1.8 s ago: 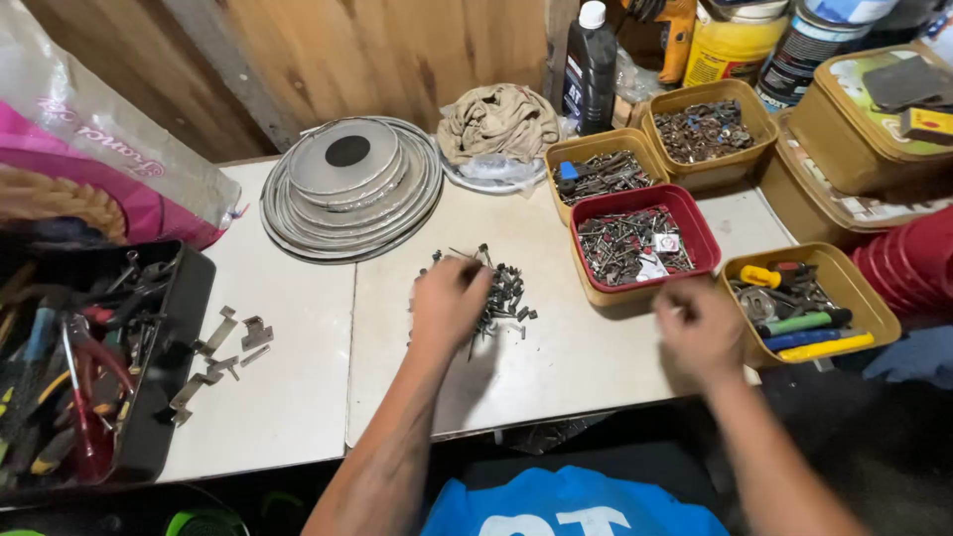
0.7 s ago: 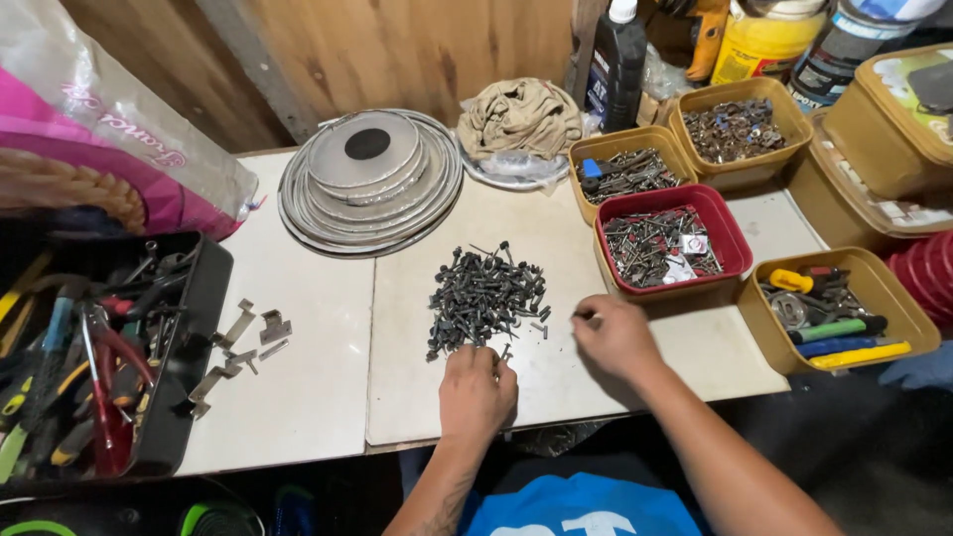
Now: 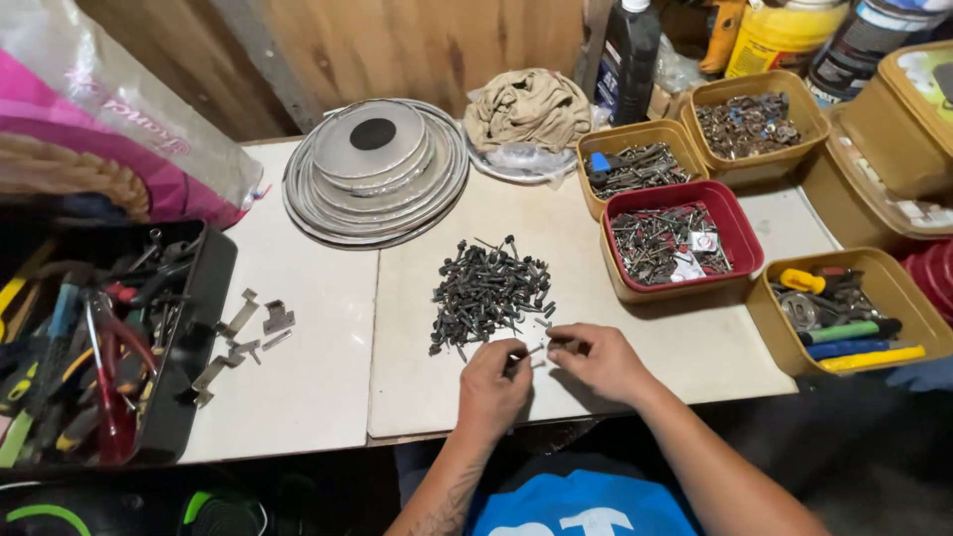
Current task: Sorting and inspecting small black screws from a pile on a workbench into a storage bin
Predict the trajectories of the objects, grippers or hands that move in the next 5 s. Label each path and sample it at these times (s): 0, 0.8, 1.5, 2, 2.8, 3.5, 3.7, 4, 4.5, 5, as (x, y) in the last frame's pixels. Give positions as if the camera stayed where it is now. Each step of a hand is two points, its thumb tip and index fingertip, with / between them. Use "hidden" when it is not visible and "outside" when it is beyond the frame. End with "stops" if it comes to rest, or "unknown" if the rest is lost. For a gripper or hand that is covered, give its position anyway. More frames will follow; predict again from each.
small metal bracket: (560, 341) (582, 359) (587, 361) (581, 361) (580, 353) (591, 362) (586, 354) (579, 349) (578, 348) (589, 353)
black screw: (533, 350) (573, 361) (577, 362) (574, 364) (573, 356) (574, 365) (572, 359) (569, 357) (570, 359) (566, 345)
left hand: (526, 357)/(525, 351) (571, 363)/(571, 361) (575, 366)/(577, 360) (574, 364)/(575, 361) (572, 360)/(573, 351) (548, 367)/(563, 371) (561, 366)/(568, 362) (563, 359)/(569, 355) (564, 359)/(569, 358) (550, 353)/(557, 366)
right hand: (555, 358)/(548, 335) (586, 368)/(580, 354) (581, 371)/(575, 358) (580, 369)/(573, 354) (582, 356)/(569, 345) (593, 370)/(587, 355) (591, 365)/(587, 345) (581, 360)/(570, 354) (578, 357)/(571, 353) (591, 345)/(585, 344)

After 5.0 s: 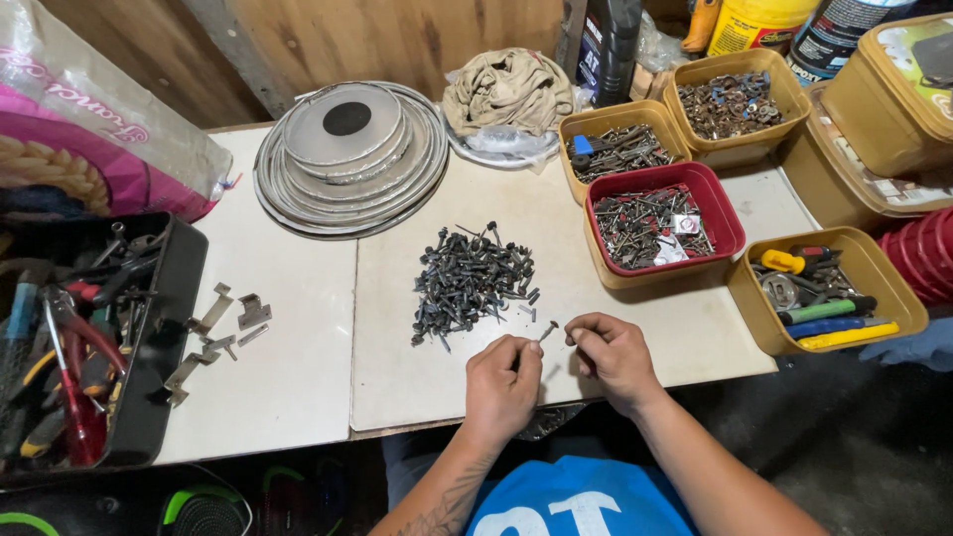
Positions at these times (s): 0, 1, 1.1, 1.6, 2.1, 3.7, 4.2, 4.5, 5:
small metal bracket: (572, 338) (559, 337) (559, 336) (565, 340) (580, 328) (587, 337) (557, 318) stops
left hand: (531, 340)/(538, 352) (547, 349)/(550, 353) (548, 349)/(549, 352) (551, 355)/(547, 345) (124, 448)/(114, 436) outside/(218, 520) (544, 344)/(537, 332) (553, 336)/(548, 331) (551, 336)/(552, 334)
right hand: (573, 331)/(567, 329) (558, 348)/(552, 346) (559, 345)/(553, 345) (564, 343)/(563, 346) (585, 322)/(579, 332) (587, 339)/(583, 339) (557, 325)/(557, 322) stops

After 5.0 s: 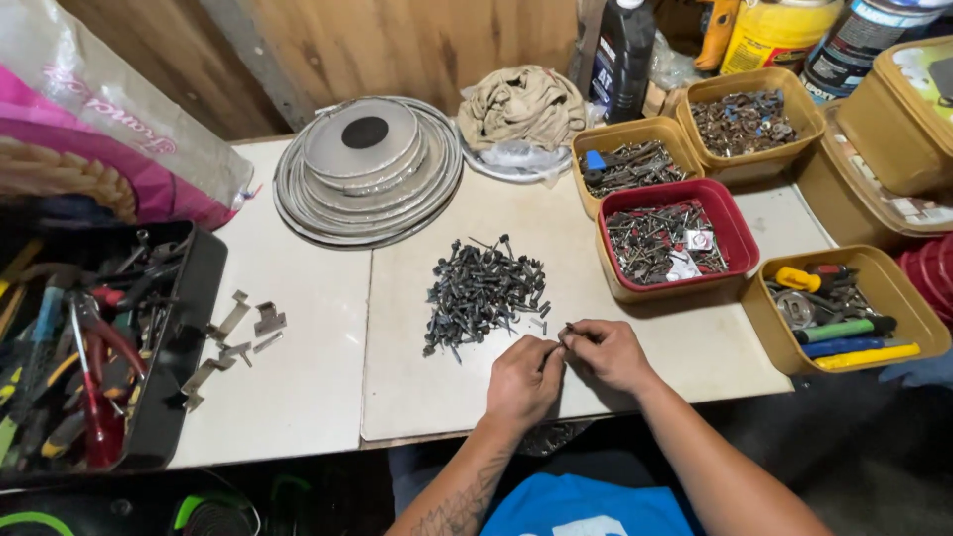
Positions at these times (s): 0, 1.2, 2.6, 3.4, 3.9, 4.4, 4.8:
small metal bracket: (566, 331) (569, 338) (556, 335) (574, 330) (584, 324) (587, 324) (573, 324)
black screw: (560, 345) (560, 351) (547, 341) (566, 337) (579, 336) (583, 335) (567, 333)
left hand: (561, 348)/(562, 346) (561, 353)/(556, 356) (542, 353)/(548, 364) (569, 346)/(565, 358) (586, 339)/(580, 349) (587, 337)/(585, 347) (572, 340)/(568, 342)
right hand: (566, 339)/(564, 339) (570, 345)/(563, 342) (562, 336)/(555, 332) (583, 317)/(565, 319) (581, 314)/(560, 315) (587, 311)/(565, 313) (580, 319)/(561, 320)

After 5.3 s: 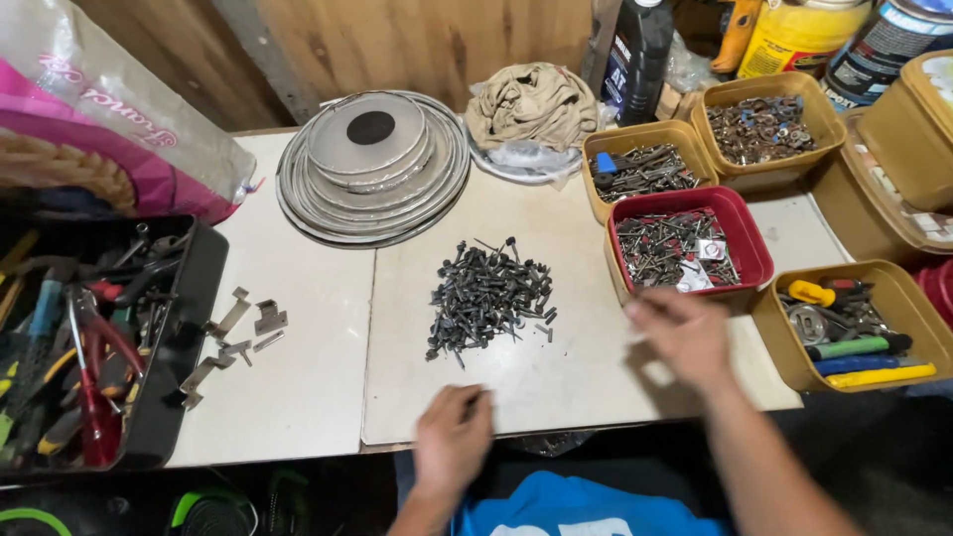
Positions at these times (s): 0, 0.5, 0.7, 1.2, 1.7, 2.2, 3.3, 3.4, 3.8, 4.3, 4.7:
small metal bracket: (643, 301) (596, 335) (594, 345) (562, 337) (531, 329) (557, 355) stops
black screw: (474, 399) (292, 444) hidden hidden hidden hidden hidden hidden hidden hidden hidden
black screw: hidden hidden hidden (516, 317) (519, 332) (548, 360) stops
left hand: (488, 397)/(483, 390) (303, 435)/(290, 430) (148, 481)/(133, 476) (383, 397)/(375, 381) (481, 366)/(472, 338) (543, 366)/(544, 359) (547, 363)/(545, 362) (545, 364)/(544, 363) (542, 363)/(543, 361) (541, 366)/(542, 369) (543, 368)/(544, 370)
right hand: (630, 306)/(633, 294) (581, 339)/(581, 324) (582, 347)/(579, 338) (512, 323)/(510, 307) (527, 336)/(526, 331) (558, 358)/(555, 357) stops

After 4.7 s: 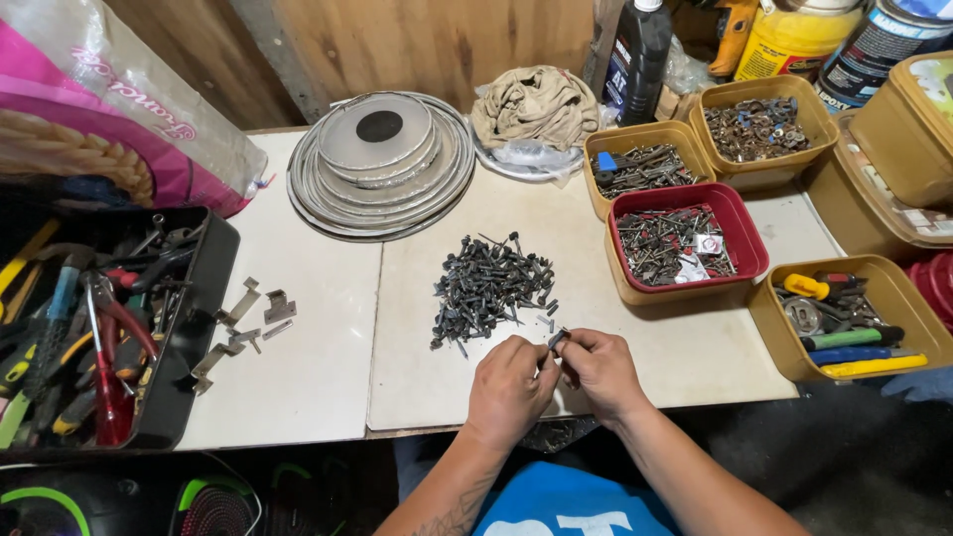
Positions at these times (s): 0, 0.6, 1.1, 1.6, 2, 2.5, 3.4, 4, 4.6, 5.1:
small metal bracket: (558, 338) (559, 340) (563, 347) (549, 312) (548, 313) (569, 324) (560, 324) (556, 331) (557, 337) (559, 341)
black screw: (548, 347) (550, 350) (544, 329) (540, 320) (542, 333) hidden hidden hidden hidden hidden
screw with blue plastic anchor: hidden hidden hidden hidden hidden (524, 324) (548, 333) (550, 344) stops
left hand: (544, 351)/(546, 353) (552, 358)/(548, 355) (533, 345)/(540, 343) (532, 336)/(534, 332) (541, 342)/(541, 342) (520, 335)/(521, 338) (540, 347)/(540, 347) (554, 352)/(548, 347) stops
right hand: (560, 348)/(554, 346) (563, 350)/(558, 348) (568, 345)/(559, 347) (554, 325)/(549, 318) (555, 310)/(538, 313) (569, 313)/(560, 316) (558, 328)/(559, 313) (559, 337)/(561, 323) (569, 338)/(562, 326) (562, 346)/(558, 335)

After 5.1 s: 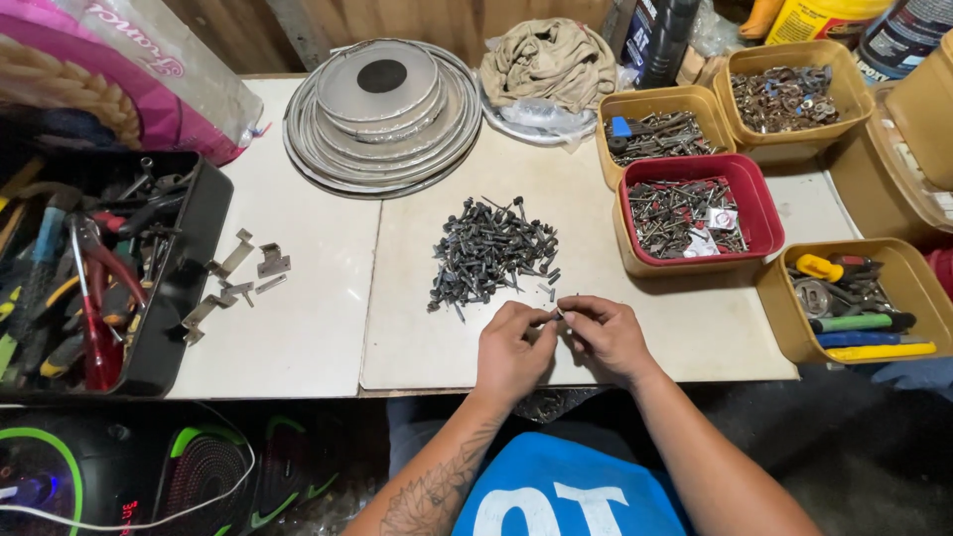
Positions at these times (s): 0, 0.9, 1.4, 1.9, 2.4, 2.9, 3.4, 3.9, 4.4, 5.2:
small metal bracket: (560, 313) (556, 310) (559, 319) (586, 307) (577, 313) (568, 329) (571, 336) hidden hidden hidden
screw with blue plastic anchor: (552, 317) (547, 313) (554, 322) (569, 305) (570, 312) (561, 331) (560, 340) (556, 320) (551, 318) (546, 319)
left hand: (553, 321)/(548, 316) (537, 316)/(545, 320) (545, 325)/(543, 325) (519, 309)/(525, 309) (561, 319)/(562, 313) (550, 333)/(547, 330) (544, 337)/(545, 339) (548, 325)/(557, 329) (536, 319)/(544, 319) (544, 325)/(545, 333)
right hand: (562, 317)/(559, 306) (554, 316)/(549, 303) (557, 317)/(557, 326) (588, 322)/(587, 302) (575, 326)/(574, 313) (568, 339)/(563, 329) (564, 341)/(554, 335) (552, 344)/(562, 314) (555, 335)/(557, 331) (559, 327)/(563, 326)

